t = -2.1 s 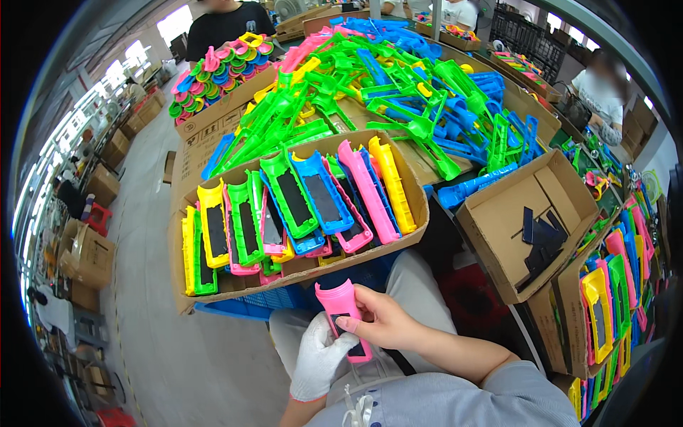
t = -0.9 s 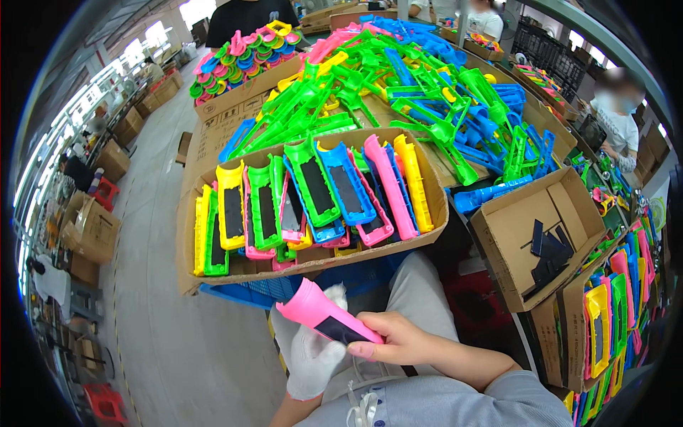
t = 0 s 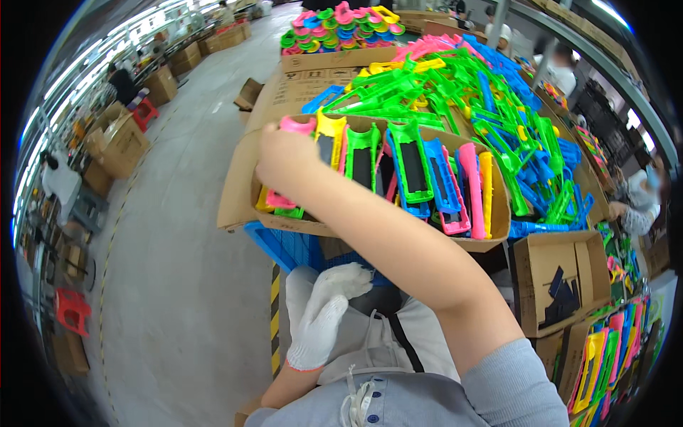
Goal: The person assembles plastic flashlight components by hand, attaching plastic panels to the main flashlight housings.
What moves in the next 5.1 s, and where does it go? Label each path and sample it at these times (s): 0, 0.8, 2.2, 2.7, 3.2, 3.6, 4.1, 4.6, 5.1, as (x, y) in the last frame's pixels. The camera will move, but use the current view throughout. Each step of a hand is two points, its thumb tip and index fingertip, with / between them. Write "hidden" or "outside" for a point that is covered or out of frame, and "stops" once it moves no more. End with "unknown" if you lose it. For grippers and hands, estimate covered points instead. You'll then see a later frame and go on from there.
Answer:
green flashlight housing: hidden hidden (366, 284) (375, 289) (386, 291) (413, 270) (421, 281) (409, 271) (379, 273)
dark rectangular panel: hidden hidden hidden hidden (511, 273) (419, 294) (416, 300) (409, 283) (385, 291)
left hand: (343, 296)/(355, 272) (334, 297)/(342, 285) (361, 304)/(385, 297) (373, 307)/(395, 298) (377, 310)/(395, 293) (406, 290)/(412, 274) (408, 304)/(412, 289) (412, 294)/(408, 281) (390, 304)/(388, 281)
right hand: (265, 165)/(275, 139) (498, 151)/(504, 146) (550, 272)/(561, 259) (556, 258)/(557, 256) (505, 278)/(513, 265) (417, 306)/(432, 312) (432, 289)/(429, 264) (419, 277)/(422, 247) (404, 313)/(406, 297)

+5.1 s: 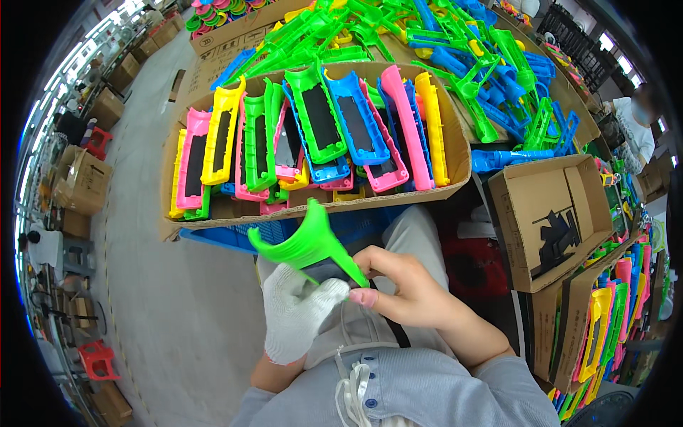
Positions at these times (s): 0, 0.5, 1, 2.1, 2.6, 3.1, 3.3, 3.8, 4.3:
green flashlight housing: (315, 254) (297, 270) (368, 108) stops
dark rectangular panel: (326, 273) (303, 291) (370, 111) stops
blue flashlight housing: hidden hidden hidden (360, 291) (364, 282) (349, 288) (352, 287) (360, 290) (335, 252)
left hand: (334, 288)/(329, 261) (234, 272)/(285, 229) (274, 283)/(291, 250) (357, 299)/(374, 290) (356, 332)/(377, 313) (340, 336)/(364, 314) (345, 332)/(366, 314) (353, 333)/(373, 318) (347, 311)/(362, 280)
right hand: (353, 297)/(355, 275) (327, 323)/(337, 304) (416, 46)/(430, 66) (364, 251)/(354, 207) (542, 229)/(543, 215) (563, 203)/(565, 197) (572, 201)/(575, 196) (551, 201)/(554, 203) (502, 231)/(504, 164)

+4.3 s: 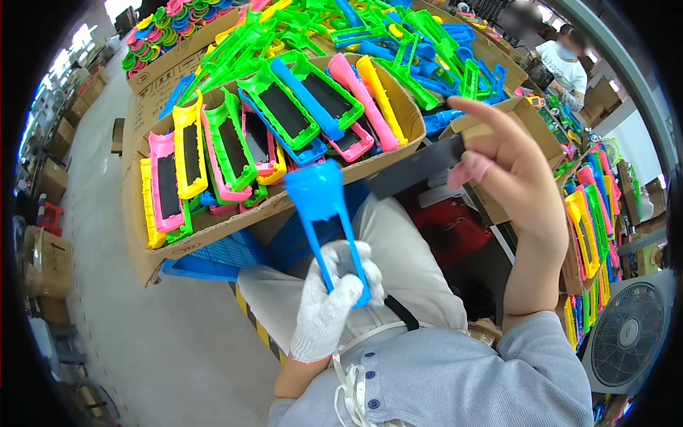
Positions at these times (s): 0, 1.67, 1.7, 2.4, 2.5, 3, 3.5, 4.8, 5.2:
blue flashlight housing: (329, 230) (338, 196) (336, 196) (368, 217) (367, 221) (350, 217) (323, 229) (377, 92) (377, 92)
dark rectangular panel: (416, 168) (370, 210) (371, 209) (369, 231) (369, 235) (356, 232) (342, 244) (376, 94) (376, 94)
left hand: (359, 281)/(360, 251) (358, 246)/(344, 218) (359, 246)/(344, 218) (374, 248)/(357, 230) (376, 250)/(360, 234) (363, 249)/(352, 235) (335, 252)/(315, 225) (295, 268)/(288, 240) (264, 298)/(253, 278)
right hand: (473, 159)/(457, 108) (371, 234)/(390, 237) (370, 234)/(390, 237) (375, 235)/(363, 211) (374, 239)/(364, 217) (367, 233)/(357, 209) (364, 267)/(352, 243) (403, 32)/(403, 29) (392, 41)/(399, 34)

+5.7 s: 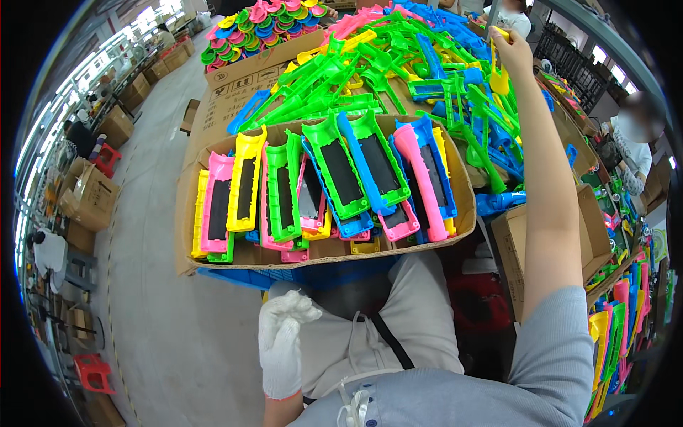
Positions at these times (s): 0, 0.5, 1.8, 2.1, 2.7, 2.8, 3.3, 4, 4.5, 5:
yellow flashlight housing: (498, 62) (322, 298) (352, 334) (370, 323) (358, 311) (361, 308) (363, 302) (372, 311) (347, 296) (345, 295)
dark rectangular panel: hidden hidden (555, 228) (540, 218) (385, 324) (382, 321) (374, 316) (368, 326) (349, 311) (350, 308)
left hand: (293, 320)/(294, 299) (364, 328)/(382, 310) (335, 328)/(367, 327) (344, 323)/(366, 317) (343, 318)/(353, 304) (343, 313)/(353, 298) (372, 318)/(370, 303) (372, 319)/(367, 304) (350, 309)/(340, 292) (353, 314)/(341, 298)
right hand: (497, 28)/(508, 36) (370, 399)/(363, 382) (553, 230)/(558, 218) (554, 200)/(545, 173) (381, 344)/(382, 340) (375, 342)/(377, 342) (376, 347)/(378, 332) (372, 321)/(374, 301) (359, 343)/(358, 323) (359, 324)/(357, 302)

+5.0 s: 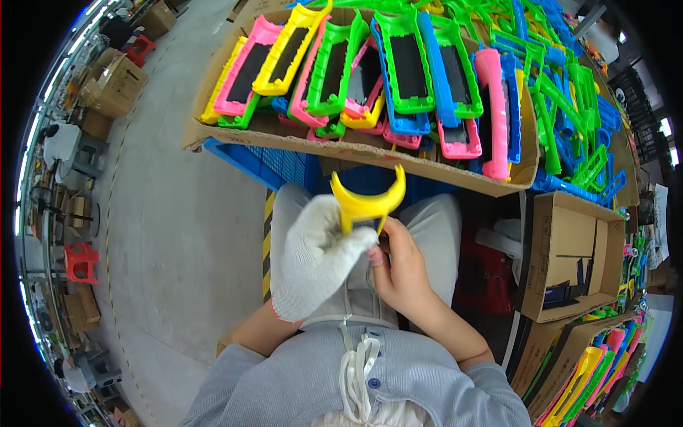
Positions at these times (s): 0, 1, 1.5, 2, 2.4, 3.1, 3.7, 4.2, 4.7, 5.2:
yellow flashlight housing: (365, 208) (249, 49) (227, 58) stops
dark rectangular panel: (365, 226) (270, 112) (228, 63) stops
yellow flashlight housing: hidden hidden hidden hidden hidden (540, 87) (376, 223) (364, 226) (364, 229) (361, 216)
dark rectangular panel: hidden hidden hidden hidden hidden hidden hidden hidden (567, 268) (508, 265)
left hand: (368, 233)/(360, 210) (272, 52)/(250, 31) (224, 160)/(221, 123) (141, 244)/(138, 222) (149, 236)/(151, 215) (338, 256)/(410, 196) (360, 224)/(399, 225) (349, 225)/(387, 230) (349, 238)/(384, 234) (341, 231)/(378, 211)
right hand: (367, 249)/(374, 223) (383, 261)/(378, 237) (513, 50)/(508, 45) (504, 50)/(506, 50) (516, 37)/(519, 38) (551, 119)/(523, 101) (595, 258)/(593, 253) (542, 296)/(554, 278) (562, 268)/(572, 261) (504, 256)/(511, 264)

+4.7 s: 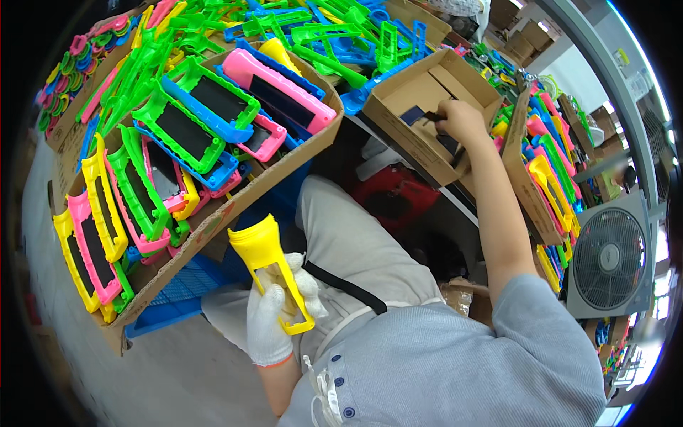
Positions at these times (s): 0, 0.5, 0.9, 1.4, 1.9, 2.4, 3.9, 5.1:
yellow flashlight housing: (273, 274) (257, 272) (262, 255) (258, 243) (269, 241) (272, 244) (302, 246) (289, 243)
dark rectangular panel: (441, 126) (384, 183) (324, 243) (322, 249) (317, 246) (299, 256) (310, 263) (293, 265)
left hand: (271, 292)/(290, 260) (256, 298)/(264, 255) (308, 274)/(248, 247) (270, 242)/(252, 220) (243, 246)/(266, 217) (282, 251)/(259, 228) (332, 269)/(294, 241) (313, 257)/(279, 238)
right hand: (438, 130)/(440, 118) (376, 181)/(384, 181) (326, 263)/(330, 244) (327, 248)/(322, 263) (325, 247)/(336, 256) (307, 270)/(326, 255) (321, 255)/(311, 237) (299, 256)/(276, 211)

